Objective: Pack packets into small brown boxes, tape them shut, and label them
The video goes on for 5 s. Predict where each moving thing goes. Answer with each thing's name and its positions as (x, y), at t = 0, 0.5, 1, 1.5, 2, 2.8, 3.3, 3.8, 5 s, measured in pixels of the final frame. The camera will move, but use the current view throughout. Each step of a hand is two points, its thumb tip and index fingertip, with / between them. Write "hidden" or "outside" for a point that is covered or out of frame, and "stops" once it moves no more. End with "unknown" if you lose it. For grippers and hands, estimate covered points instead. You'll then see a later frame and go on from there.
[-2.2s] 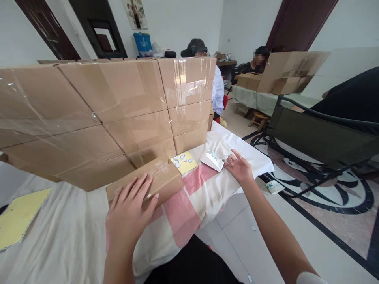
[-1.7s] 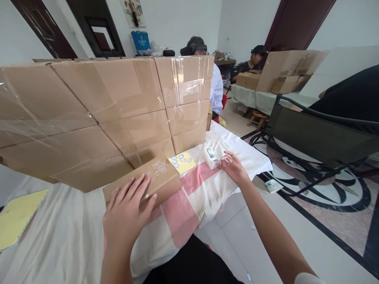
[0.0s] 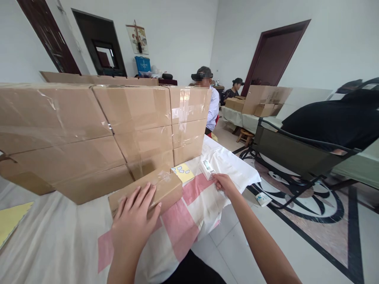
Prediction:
small taped brown box: (149, 192) (149, 192) (149, 192) (149, 192) (152, 191) (142, 189) (145, 199) (146, 198) (128, 215)
left hand: (155, 203)/(154, 186) (155, 204)/(155, 186) (156, 204)/(155, 186) (155, 204)/(155, 187) (155, 201)/(156, 186) (141, 202)/(134, 193) (133, 204)/(126, 190) (132, 205)/(136, 195) (97, 250)/(115, 210)
right hand: (212, 173)/(216, 180) (211, 173)/(216, 179) (211, 175)/(217, 178) (211, 179)/(216, 181) (198, 183)/(199, 187) (148, 194)/(143, 166) (133, 197)/(133, 173) (140, 198)/(136, 177) (171, 192)/(165, 190)

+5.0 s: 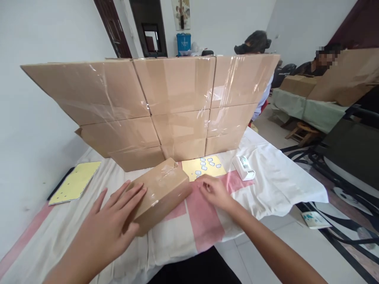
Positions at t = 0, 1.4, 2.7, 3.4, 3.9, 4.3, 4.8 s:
yellow sheet with blue-edged labels: (204, 166) (203, 162) (200, 173) stops
left hand: (133, 219)/(148, 189) (133, 212)/(142, 186) stops
right hand: (199, 185)/(194, 181) (208, 162)/(206, 164) (205, 172)/(203, 173) (207, 172)/(205, 172) (206, 171)/(205, 170) stops

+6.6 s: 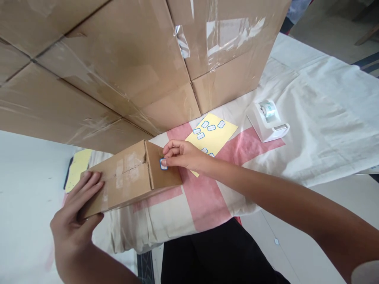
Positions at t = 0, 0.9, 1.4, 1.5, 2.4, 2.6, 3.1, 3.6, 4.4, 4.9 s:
right hand: (159, 167)/(165, 155) (158, 165)/(171, 161) (164, 160)/(160, 160) (164, 160)/(160, 162) (168, 158)/(157, 155) (173, 162)/(159, 158) (171, 162)/(158, 159) (174, 163)/(159, 162) (176, 168)/(161, 170) (169, 164)/(161, 164)

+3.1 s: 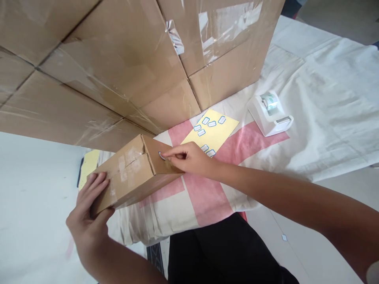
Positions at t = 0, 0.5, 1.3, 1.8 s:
right hand: (171, 159)/(160, 157) (175, 161)/(161, 160) (176, 165)/(162, 167) (170, 161)/(162, 161)

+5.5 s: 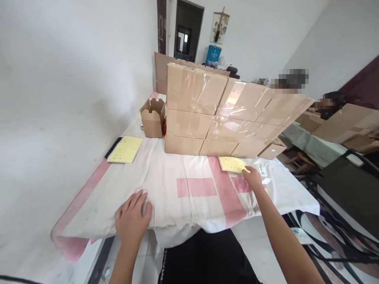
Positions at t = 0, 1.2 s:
yellow sheet with blue-edged labels: (233, 164) (251, 165)
right hand: (243, 169)/(243, 166) (260, 182)/(257, 182)

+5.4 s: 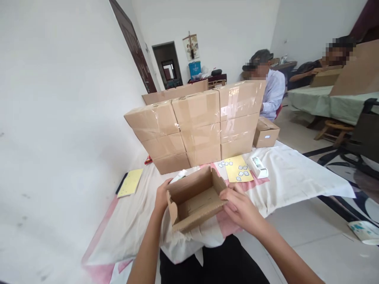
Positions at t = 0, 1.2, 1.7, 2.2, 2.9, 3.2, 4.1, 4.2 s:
small brown box with flaps: (197, 198) (193, 209) (192, 194) (188, 194) stops
black and white packet: (178, 176) (201, 201) (195, 196) hidden hidden hidden hidden hidden
left hand: (178, 184)/(175, 181) (199, 209)/(196, 196) (189, 190)/(193, 186) (177, 203)/(172, 189) (193, 206)/(187, 190) stops
right hand: (227, 201)/(222, 202) (223, 218)/(217, 213) (223, 210)/(227, 189) (214, 195)/(214, 181) (243, 180)/(239, 181) (268, 164)/(266, 168) unknown

